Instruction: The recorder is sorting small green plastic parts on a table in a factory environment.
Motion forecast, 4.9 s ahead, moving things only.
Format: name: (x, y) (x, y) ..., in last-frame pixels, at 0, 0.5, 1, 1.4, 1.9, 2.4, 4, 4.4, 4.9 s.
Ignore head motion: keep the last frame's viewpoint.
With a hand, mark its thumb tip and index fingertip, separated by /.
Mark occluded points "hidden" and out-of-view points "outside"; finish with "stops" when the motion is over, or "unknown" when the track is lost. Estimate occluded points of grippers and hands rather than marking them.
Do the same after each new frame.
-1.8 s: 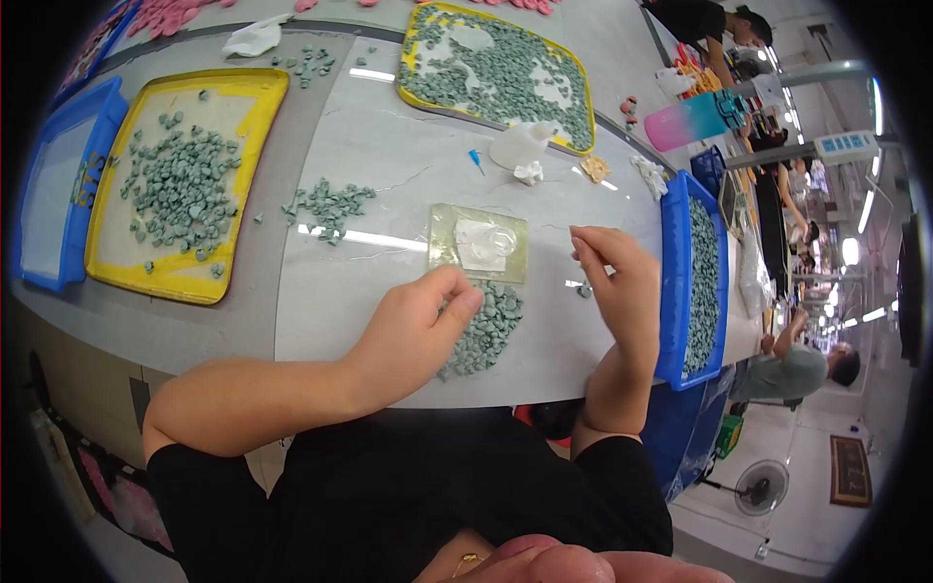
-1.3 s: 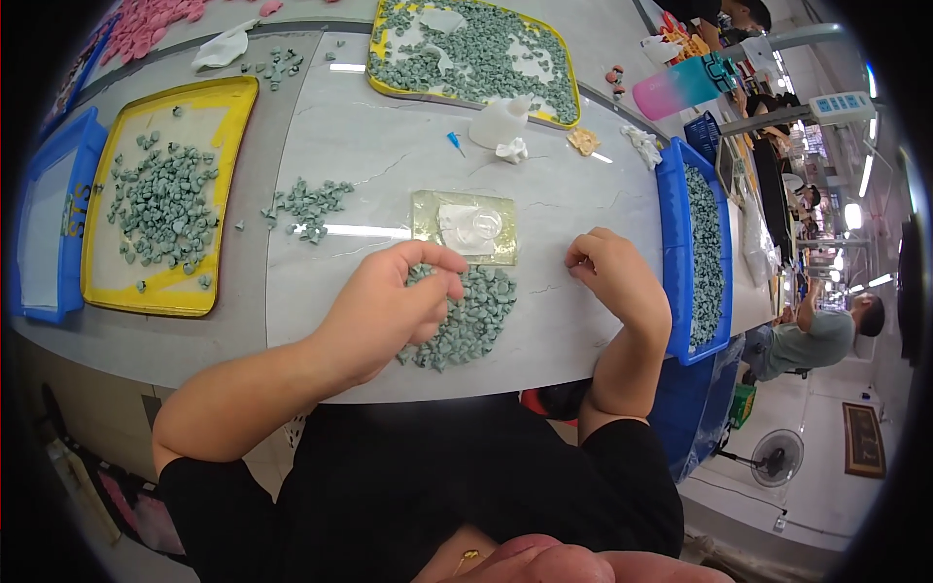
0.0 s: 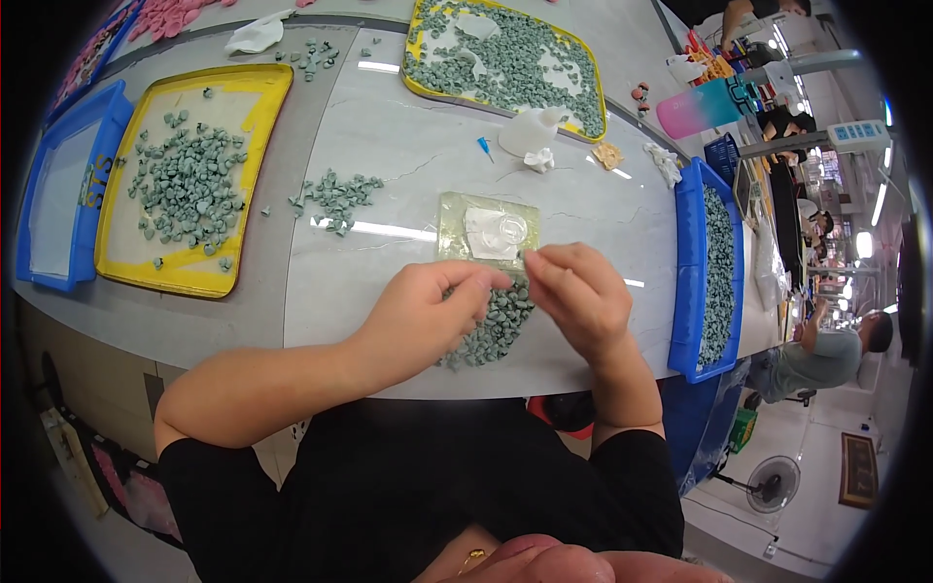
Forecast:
small green plastic cap: (522, 255) (514, 235) (530, 243) (494, 269) (472, 271) (463, 276) hidden hidden hidden
small green plastic cap: hidden hidden hidden (584, 284) (584, 284) (584, 284) (477, 276) (511, 235) (494, 232)
left hand: (486, 282)/(502, 290) (473, 263)/(484, 271) (473, 262)/(464, 280) (475, 249)/(465, 282) (464, 248)/(450, 282) (451, 259)/(437, 288) (473, 270)/(479, 281) (456, 256)/(474, 258) (447, 244)/(450, 241)
right hand: (535, 273)/(533, 259) (536, 259)/(526, 236) (541, 246)/(533, 249) (503, 284)/(506, 265) (484, 291)/(482, 276) (466, 289)/(464, 282) (493, 289)/(491, 272) (528, 252)/(524, 237) (515, 247)/(510, 238)

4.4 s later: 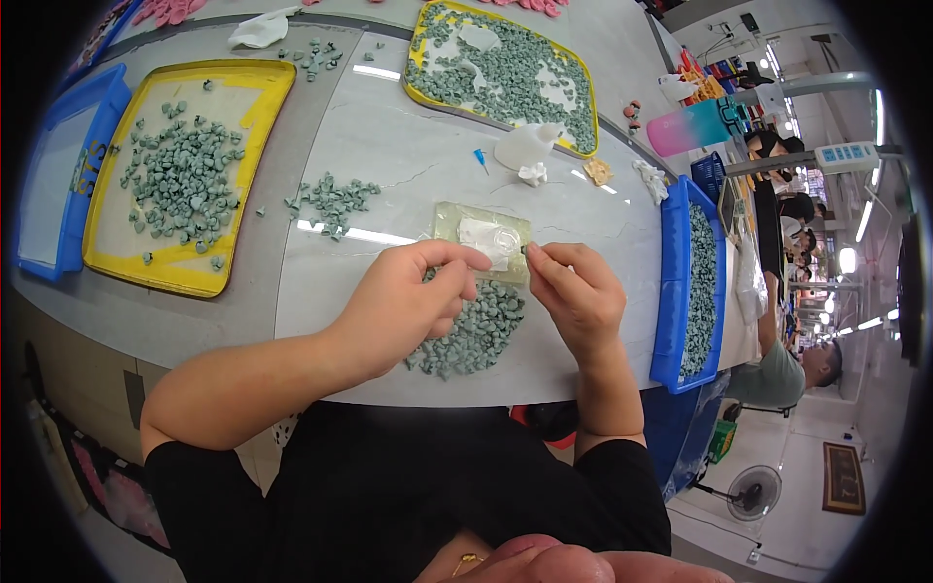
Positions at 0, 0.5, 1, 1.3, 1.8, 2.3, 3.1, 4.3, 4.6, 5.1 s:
small green plastic cap: (525, 249) (508, 246) (508, 261) (489, 276) (468, 281) hidden hidden hidden hidden hidden
left hand: (471, 268)/(485, 270) (464, 256)/(464, 252) (457, 251)/(457, 288) (469, 258)/(461, 297) (465, 265)/(453, 306) (460, 275)/(444, 317) (475, 281)/(484, 305) (467, 259)/(476, 275) (464, 260)/(475, 266) (466, 256)/(461, 286)
right hand: (534, 266)/(534, 252) (522, 261)/(519, 252) (517, 269)/(514, 263) (496, 293)/(503, 273) (478, 298)/(485, 283) (516, 270)/(514, 247) (540, 286)/(545, 270) (537, 273)/(528, 240) (527, 262)/(520, 245) (523, 264)/(519, 250)

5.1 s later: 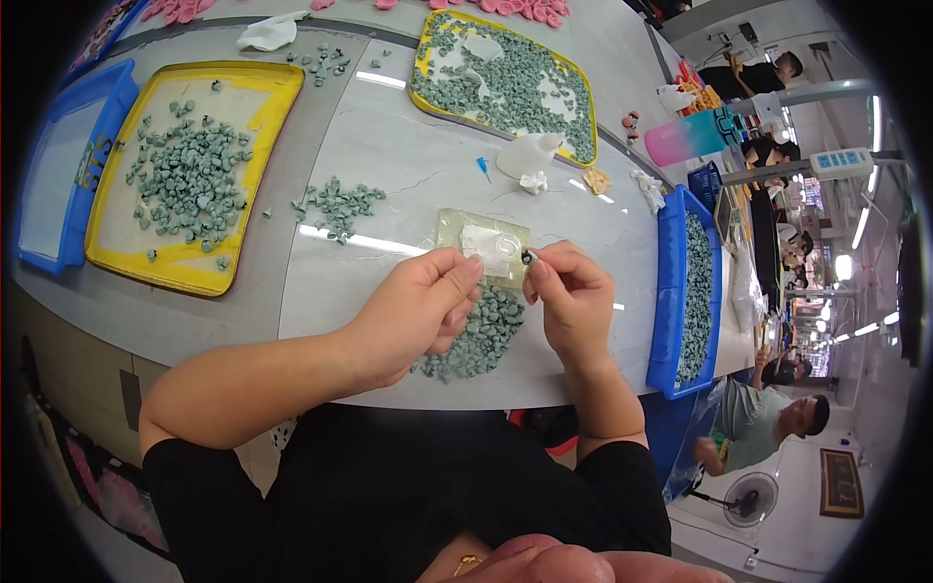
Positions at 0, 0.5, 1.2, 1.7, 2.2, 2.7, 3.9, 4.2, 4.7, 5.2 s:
small green plastic cap: (528, 258) (492, 289) (482, 303) hidden hidden hidden hidden hidden hidden hidden
small green plastic cap: hidden hidden (581, 312) (572, 297) (565, 286) (559, 276) (587, 252) hidden hidden hidden
left hand: (478, 261)/(472, 290) (485, 259)/(457, 300) (474, 280)/(464, 319) (479, 274)/(459, 313) (489, 276)/(464, 312) (498, 278)/(469, 312) (520, 276)/(526, 280) (595, 305)/(596, 322) (655, 358)/(646, 369) (660, 381)/(649, 383)
right hand: (529, 270)/(526, 257) (497, 307)/(503, 289) (478, 319)/(483, 310) (554, 290)/(558, 261) (585, 318)/(589, 298) (558, 286)/(553, 271) (583, 257)/(573, 243) (614, 307)/(621, 287) (668, 381)/(673, 366) (671, 400)/(675, 388)

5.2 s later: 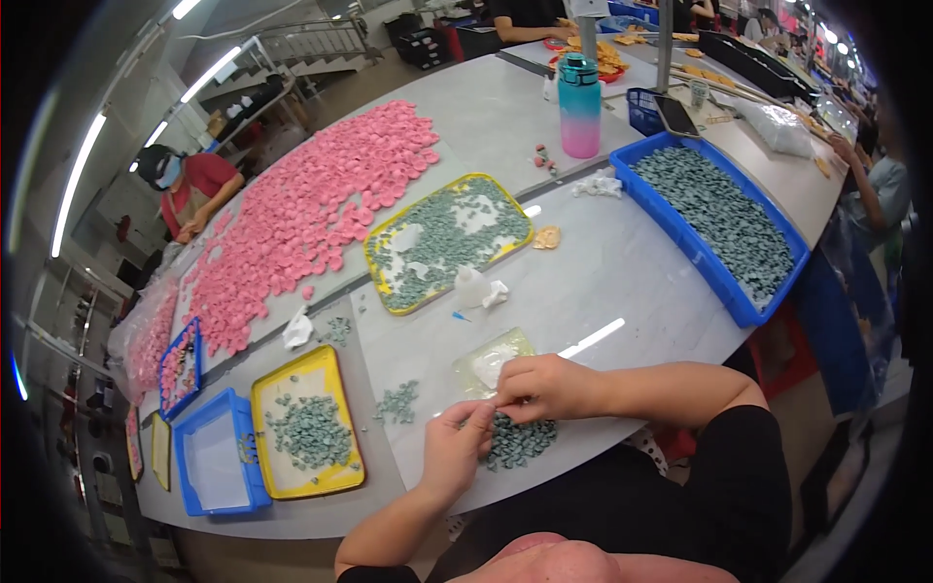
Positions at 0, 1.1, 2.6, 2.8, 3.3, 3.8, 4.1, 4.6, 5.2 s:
small green plastic cap: hidden hidden (413, 369) (411, 372) (415, 374) (404, 384) (400, 393) (396, 403) (385, 412)
left hand: (485, 406)/(495, 408) (452, 386)/(461, 383) (396, 394)/(406, 406) (401, 395)/(409, 403) (402, 396)/(409, 402) (383, 397)/(392, 403) (392, 404)/(401, 412) (395, 402)/(403, 413) (390, 414)/(396, 420)
right hand: (507, 413)/(503, 402) (507, 367)/(500, 359) (429, 364)/(432, 367) (428, 368)/(432, 370) (445, 376)/(427, 371) (428, 384)/(415, 379) (420, 397)/(415, 391) (423, 404)/(405, 402) (412, 413)/(395, 407)

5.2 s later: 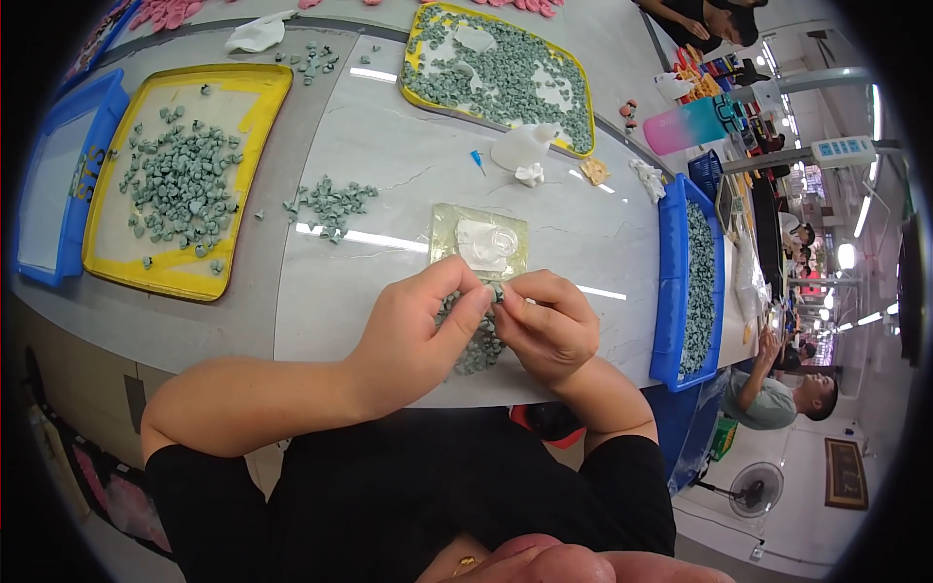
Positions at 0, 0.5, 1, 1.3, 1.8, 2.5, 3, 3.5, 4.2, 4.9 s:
small bunch of green plastic parts: hidden hidden (440, 244) (506, 273) (505, 311) (378, 225) (464, 291) (484, 309) (505, 318) (514, 333)
handful of green plastic caps: hidden hidden hidden hidden hidden hidden (725, 293) (613, 280) (624, 291) (624, 291)
left hand: (482, 298)/(471, 309) (483, 282)/(471, 302) (465, 215)/(476, 220) (519, 228)/(525, 232) (520, 255)/(527, 263) (391, 174)/(400, 179) (486, 239)/(489, 244) (507, 258)/(510, 262) (529, 269)/(531, 275) (540, 283)/(540, 287)
right hand: (491, 307)/(498, 290) (536, 285)/(540, 266) (623, 261)/(627, 242) (680, 291)/(691, 272) (734, 342)/(743, 337) (717, 321)/(720, 320) (765, 307)/(750, 308) (665, 323)/(674, 317) (763, 319)/(754, 313) (727, 309)/(724, 302)

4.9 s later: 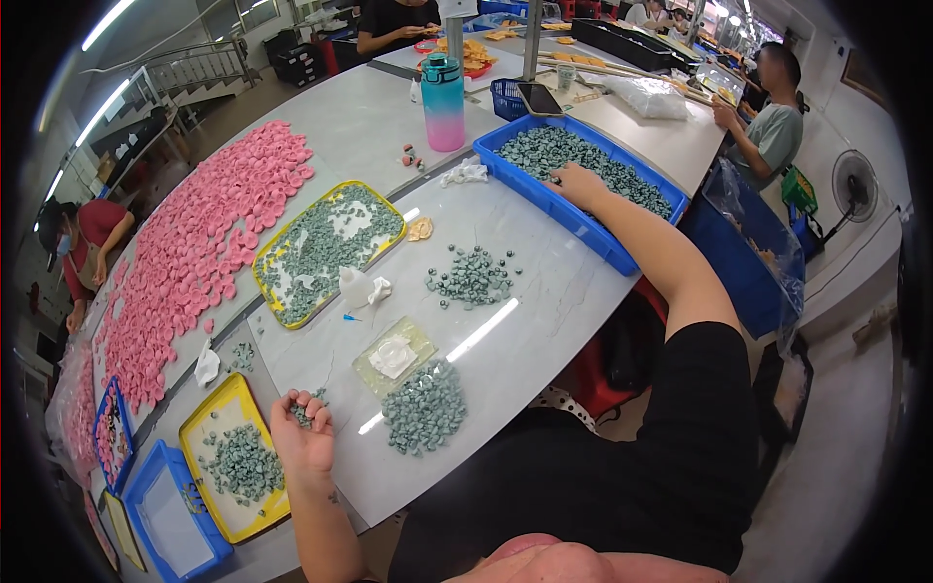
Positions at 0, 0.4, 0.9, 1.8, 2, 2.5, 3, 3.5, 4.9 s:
handful of green plastic caps: (472, 277) (472, 277) (472, 277) (461, 279) (462, 281) (450, 287) (455, 277) (433, 286) (414, 317)
handful of green plastic caps: (561, 179) (572, 147) (461, 253) (447, 271) (450, 272) (437, 270) (441, 270) (405, 292) (405, 292)
right hand: (545, 184)/(548, 177) (560, 145)/(570, 163) (452, 251)/(466, 249) (462, 245)/(446, 237) (441, 262)/(426, 247) (428, 320)/(410, 304) (412, 324)/(394, 310) (411, 323)/(395, 314) (382, 311)/(391, 301)

